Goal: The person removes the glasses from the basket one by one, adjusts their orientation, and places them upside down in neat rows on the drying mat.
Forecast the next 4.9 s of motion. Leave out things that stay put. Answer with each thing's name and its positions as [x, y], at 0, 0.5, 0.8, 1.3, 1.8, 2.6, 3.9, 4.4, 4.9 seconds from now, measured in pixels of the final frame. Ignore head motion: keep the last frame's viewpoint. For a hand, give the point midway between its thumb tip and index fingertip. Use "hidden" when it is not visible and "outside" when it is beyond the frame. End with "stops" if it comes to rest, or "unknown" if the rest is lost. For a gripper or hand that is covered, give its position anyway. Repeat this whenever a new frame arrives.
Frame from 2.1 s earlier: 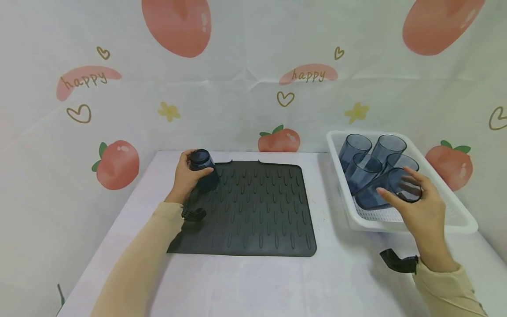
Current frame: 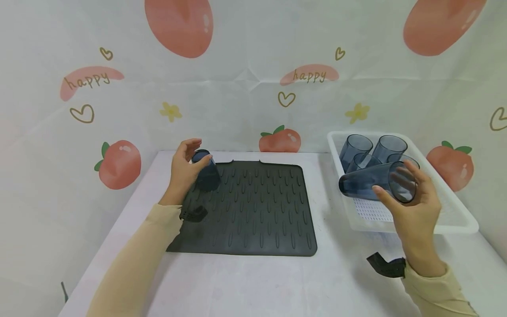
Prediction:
blue translucent drinking glass: [377, 182] [365, 184] [354, 183] [331, 190] [315, 198] [300, 204] [293, 210] [291, 209] [287, 212]
left hand: [203, 148] [225, 160] [239, 169] [258, 183] [271, 198] [284, 212] [275, 211] [274, 204] [275, 201]
right hand: [390, 177] [378, 177] [368, 176] [343, 183] [326, 191] [311, 198] [308, 210] [302, 217] [298, 221]

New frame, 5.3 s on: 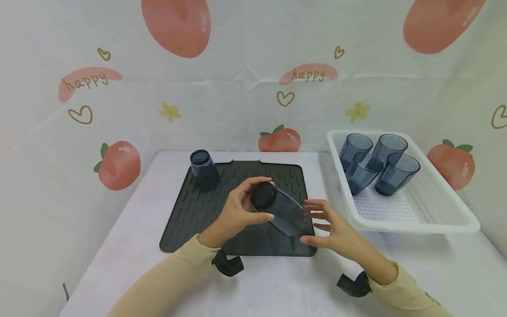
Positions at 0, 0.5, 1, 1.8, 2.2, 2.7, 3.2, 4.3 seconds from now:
blue translucent drinking glass: [280, 209] [271, 200] [265, 190] [253, 167] [251, 162] [249, 165] stops
left hand: [270, 199] [264, 193] [259, 182] [249, 156] [249, 152] [247, 154] [247, 156] [249, 158]
right hand: [301, 220] [299, 231] [296, 235] stops

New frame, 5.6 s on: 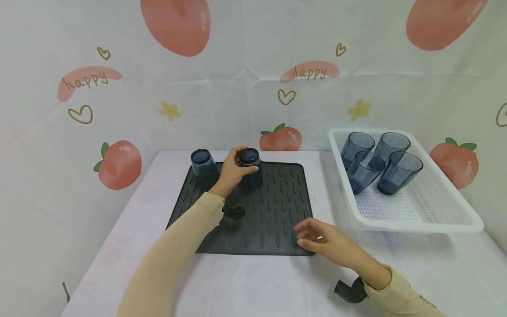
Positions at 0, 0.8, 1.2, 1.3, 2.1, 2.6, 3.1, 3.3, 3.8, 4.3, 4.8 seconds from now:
right hand: [295, 239] [299, 231] [306, 219] [309, 214] [353, 165] [387, 135] [411, 123] [415, 125] [410, 133] [404, 142] [399, 147]

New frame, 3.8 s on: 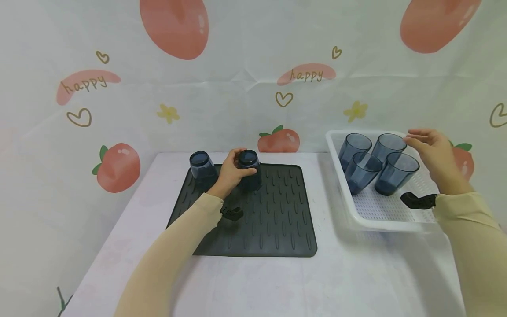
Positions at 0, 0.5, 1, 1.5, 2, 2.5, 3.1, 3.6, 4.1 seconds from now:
right hand: [406, 133] [400, 142] [396, 148] [396, 155] [394, 158] [395, 160] [396, 162] [395, 163] [400, 167]

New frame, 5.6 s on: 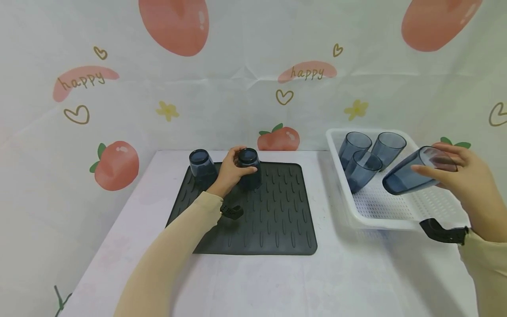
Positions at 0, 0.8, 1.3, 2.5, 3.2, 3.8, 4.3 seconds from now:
blue translucent drinking glass: [417, 171] [417, 170] [396, 172] [351, 185] [330, 189] [312, 196] [303, 197]
left hand: [248, 158] [247, 157] [245, 157] [240, 164] [271, 190] [287, 205] [289, 203]
right hand: [423, 155] [431, 160] [410, 163] [360, 177] [341, 181] [325, 187] [320, 189]

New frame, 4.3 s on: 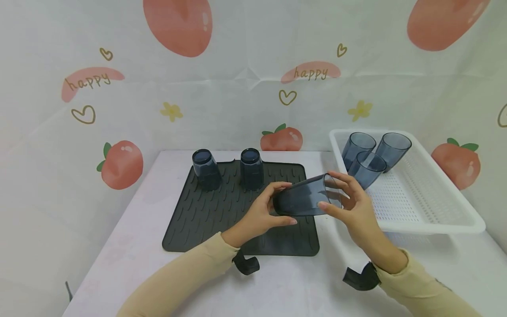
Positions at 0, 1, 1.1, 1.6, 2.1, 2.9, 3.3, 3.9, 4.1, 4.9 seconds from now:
blue translucent drinking glass: [305, 197] [300, 202] [300, 202] [297, 204] [288, 203] [276, 197] [275, 195] [278, 189] [281, 187] [293, 172]
left hand: [291, 203] [284, 204] [283, 203] [279, 199] [276, 194] [271, 187] [271, 185] [278, 178] [282, 175] [297, 161]
right hand: [323, 189] [323, 198] [323, 199] [316, 207] [304, 215] [303, 237] stops

